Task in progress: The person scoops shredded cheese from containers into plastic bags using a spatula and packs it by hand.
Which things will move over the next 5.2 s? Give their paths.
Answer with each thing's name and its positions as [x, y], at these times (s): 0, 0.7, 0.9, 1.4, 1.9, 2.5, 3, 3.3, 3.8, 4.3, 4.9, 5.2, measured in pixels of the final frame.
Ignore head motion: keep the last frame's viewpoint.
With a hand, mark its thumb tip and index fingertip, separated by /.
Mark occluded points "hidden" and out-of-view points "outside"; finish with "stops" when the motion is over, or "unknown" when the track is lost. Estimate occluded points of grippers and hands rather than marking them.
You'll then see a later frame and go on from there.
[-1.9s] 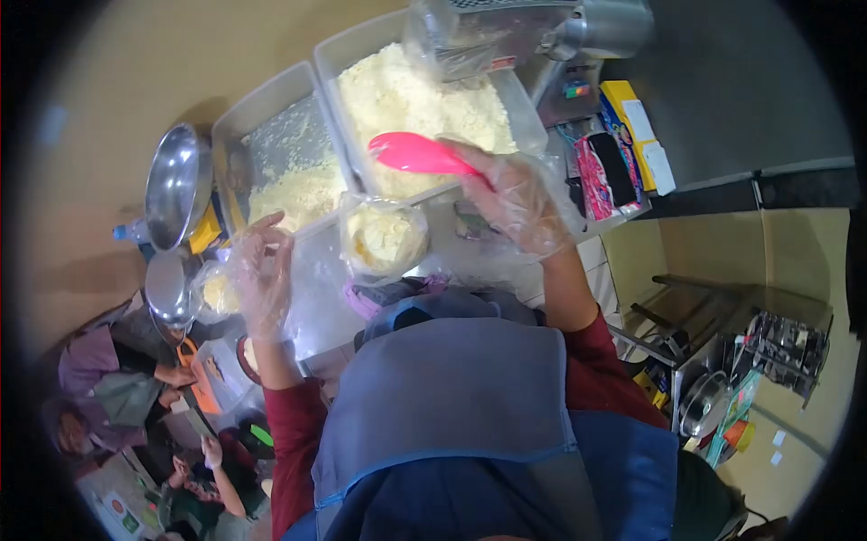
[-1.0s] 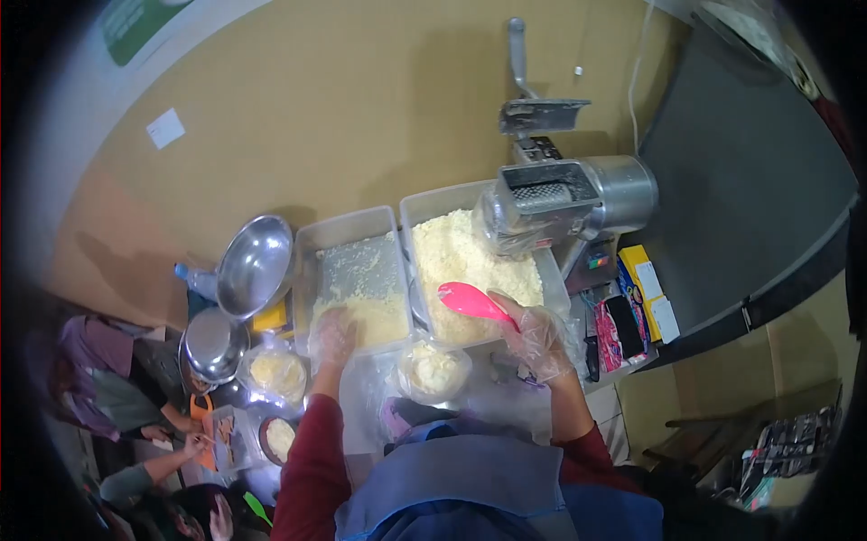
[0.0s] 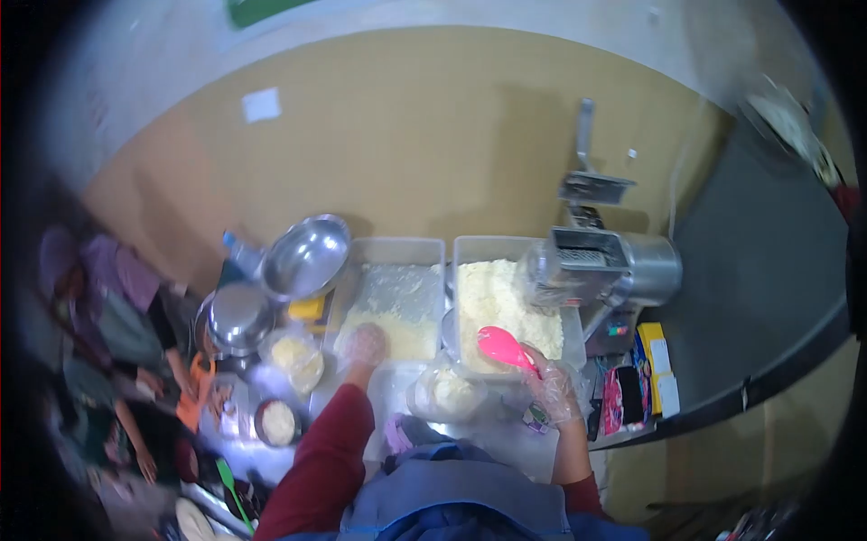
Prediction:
pink plastic spatula: [507, 350] [486, 325] [426, 302] [401, 313] [383, 320] [384, 330] [372, 306] [381, 320] [412, 333] [368, 316] [373, 326] [400, 301]
small white cheese lump: hidden [356, 337] hidden hidden hidden [380, 335] hidden hidden hidden hidden hidden hidden
left hand: [379, 339]/[377, 339] [363, 342]/[353, 324] [349, 358]/[323, 341] [338, 341]/[316, 312] [339, 347]/[318, 316] [344, 346]/[323, 318] [346, 346]/[327, 317] stops
right hand: [525, 370]/[525, 347] [499, 341]/[499, 321] [442, 307]/[441, 294] [403, 308]/[412, 307] [401, 323]/[386, 312] [406, 316]/[387, 312] [385, 304]/[380, 298] [388, 318]/[386, 314] [423, 328]/[422, 325] [372, 316]/[374, 313] [387, 322]/[389, 314] [407, 299]/[413, 296]

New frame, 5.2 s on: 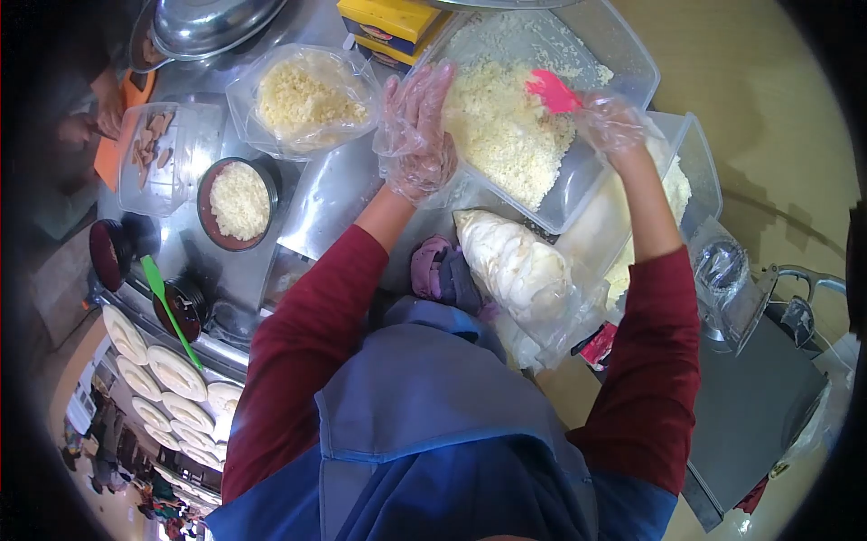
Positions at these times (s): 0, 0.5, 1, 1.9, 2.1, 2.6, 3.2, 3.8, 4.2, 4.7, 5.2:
pink plastic spatula: [557, 93] [543, 103] [598, 175] [661, 252] [660, 251] [660, 254] [658, 255] [655, 248] stops
small white cheese lump: hidden [503, 134] hidden hidden hidden [534, 91] [526, 105] [524, 85] [522, 75] [538, 78] [557, 82]
left hand: [438, 130]/[451, 71] [435, 129]/[450, 71] [440, 129]/[461, 68] [506, 84]/[503, 74] [512, 93]/[507, 79] [539, 84]/[520, 68] [537, 85]/[531, 93] [523, 86]/[523, 75] [516, 77]/[520, 74] [546, 98]/[544, 87] [559, 77]/[567, 75]
right hand: [575, 108]/[579, 105] [575, 130]/[566, 98] [629, 217]/[625, 180] [641, 284]/[665, 270] [641, 284]/[663, 269] [643, 287]/[667, 273] [643, 287]/[662, 271] [641, 284]/[659, 268] stops

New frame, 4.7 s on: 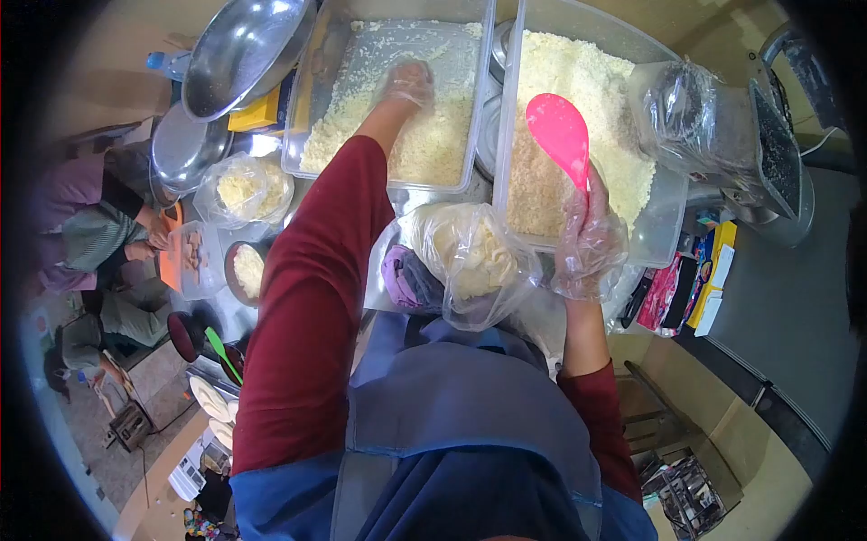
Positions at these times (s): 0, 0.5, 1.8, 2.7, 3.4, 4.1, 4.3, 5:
pink plastic spatula: [564, 141] [560, 139] [568, 147] [431, 105] [389, 24] [430, 125] [433, 24] [373, 23]
left hand: [428, 86]/[427, 78] [383, 69]/[399, 60] [507, 277]/[516, 255] [310, 134]/[315, 106] [300, 144]/[278, 112] [301, 141]/[281, 110] stops
right hand: [584, 190]/[591, 160] [581, 190]/[587, 159] [587, 196]/[595, 168] [448, 117]/[454, 105] [391, 43]/[409, 32] [461, 102]/[453, 92] [449, 38]/[452, 31] [381, 33]/[386, 29]

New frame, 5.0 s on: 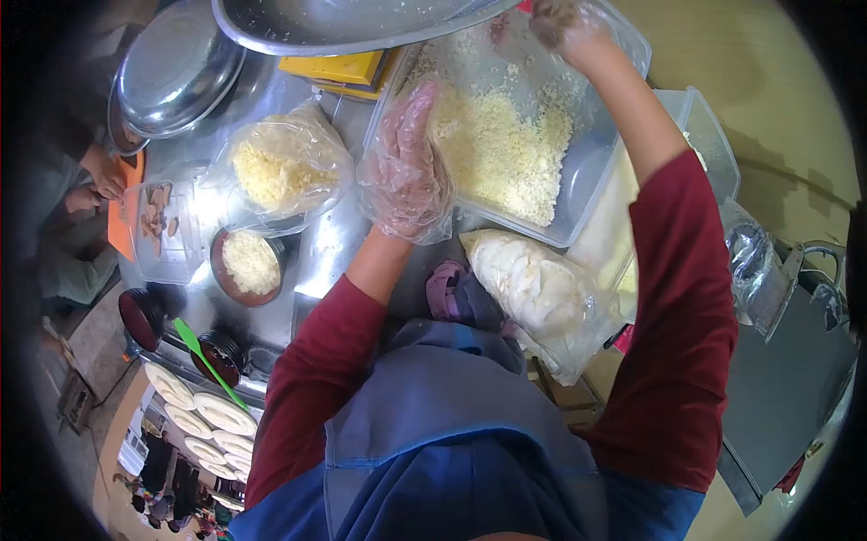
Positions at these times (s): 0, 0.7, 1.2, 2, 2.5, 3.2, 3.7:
pink plastic spatula: [526, 5] [580, 65] [538, 150] [676, 254] [670, 278] [663, 246] [662, 239]
left hand: [415, 136]/[429, 88] [416, 135]/[431, 89] [436, 132]/[458, 95] [446, 121]/[439, 113] [453, 129]/[436, 132] [461, 138]/[445, 131] [497, 218]/[490, 185]
right hand: [536, 26]/[533, 19] [599, 72]/[607, 67] [572, 176]/[575, 155] [653, 290]/[679, 267] [653, 306]/[681, 282] [645, 282]/[668, 257] [647, 281]/[666, 256]

